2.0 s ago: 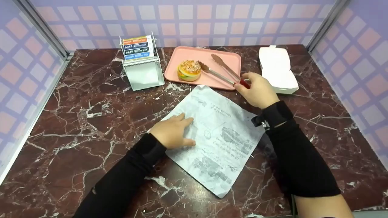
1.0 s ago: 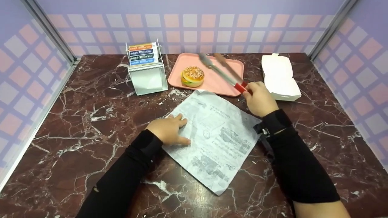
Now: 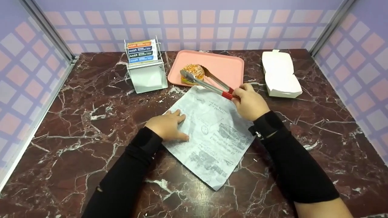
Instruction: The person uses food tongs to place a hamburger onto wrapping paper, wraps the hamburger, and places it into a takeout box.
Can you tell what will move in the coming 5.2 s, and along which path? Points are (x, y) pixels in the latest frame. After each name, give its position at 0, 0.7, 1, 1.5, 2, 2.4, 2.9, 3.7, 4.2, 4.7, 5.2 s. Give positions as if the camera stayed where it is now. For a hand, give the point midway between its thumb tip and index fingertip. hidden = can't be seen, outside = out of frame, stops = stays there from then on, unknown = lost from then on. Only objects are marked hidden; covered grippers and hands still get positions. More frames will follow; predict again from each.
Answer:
metal tongs with red handles: (219, 86) (218, 90) (218, 90) (224, 84) (249, 108) (254, 116) (254, 109) (237, 83) (235, 84) (232, 87) (226, 76)
sesame seed hamburger: (192, 74) (192, 74) (192, 74) (193, 70) (205, 102) (207, 114) (206, 120) stops
right hand: (231, 96) (228, 100) (228, 99) (238, 94) (266, 112) (269, 118) (270, 112) (248, 90) (245, 91) (240, 87) (236, 60)

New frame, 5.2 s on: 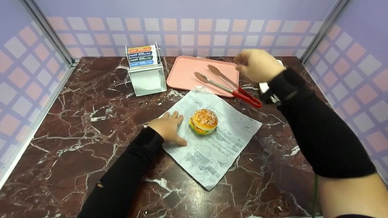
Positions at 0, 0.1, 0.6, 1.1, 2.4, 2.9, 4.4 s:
right hand: (232, 65) (224, 63) (198, 80) (197, 89) (197, 81) (199, 88) (201, 119)

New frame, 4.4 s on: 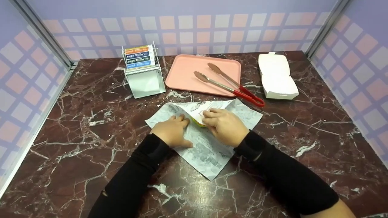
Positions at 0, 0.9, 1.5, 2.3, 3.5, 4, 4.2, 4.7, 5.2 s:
newsprint-patterned wrapping paper: (204, 131) (206, 131) (207, 131) (207, 131) (207, 122) (209, 116) (209, 113) stops
left hand: (189, 130) (205, 122) (206, 125) (205, 124) (205, 117) (199, 118) (192, 115) (199, 107) (202, 100)
right hand: (201, 121) (208, 117) (211, 119) (220, 148) (220, 129) (223, 116) (222, 111) (223, 106) (220, 101)

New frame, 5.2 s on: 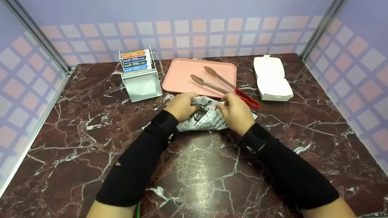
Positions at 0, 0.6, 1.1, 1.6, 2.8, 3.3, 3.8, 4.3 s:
newsprint-patterned wrapping paper: (205, 115) (202, 113) (200, 112) (199, 117) (206, 126) stops
left hand: (198, 102) (197, 95) (197, 103) (195, 112) (204, 125) (201, 124) stops
right hand: (216, 103) (201, 119) (201, 114) (196, 113) (206, 122) (219, 121) (219, 117) (218, 115)

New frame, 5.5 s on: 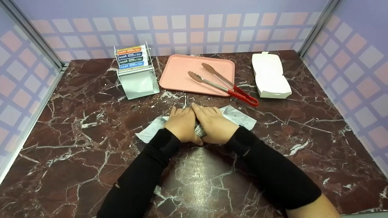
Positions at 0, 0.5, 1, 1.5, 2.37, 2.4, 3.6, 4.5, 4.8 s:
left hand: (196, 122) (192, 123) (170, 117) (155, 126) (151, 122) (151, 122) (153, 120) (158, 111) (168, 101)

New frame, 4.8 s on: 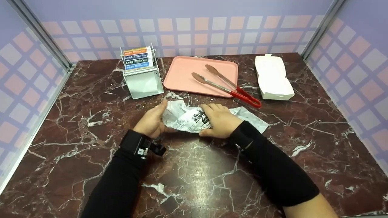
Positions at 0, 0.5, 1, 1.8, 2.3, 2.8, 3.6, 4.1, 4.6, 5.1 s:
newsprint-patterned wrapping paper: (199, 119) (198, 119) (197, 119) (196, 120) (198, 123) (203, 121) (209, 121) (209, 121) (213, 123) (215, 124)
left hand: (172, 101) (179, 116) (173, 98) (178, 94) (192, 102) (198, 104) (203, 109) (205, 112) (206, 114) (208, 117)
right hand: (198, 117) (196, 112) (195, 109) (193, 115) (199, 120) (199, 124) (205, 125) (205, 124) (215, 114) (221, 117)

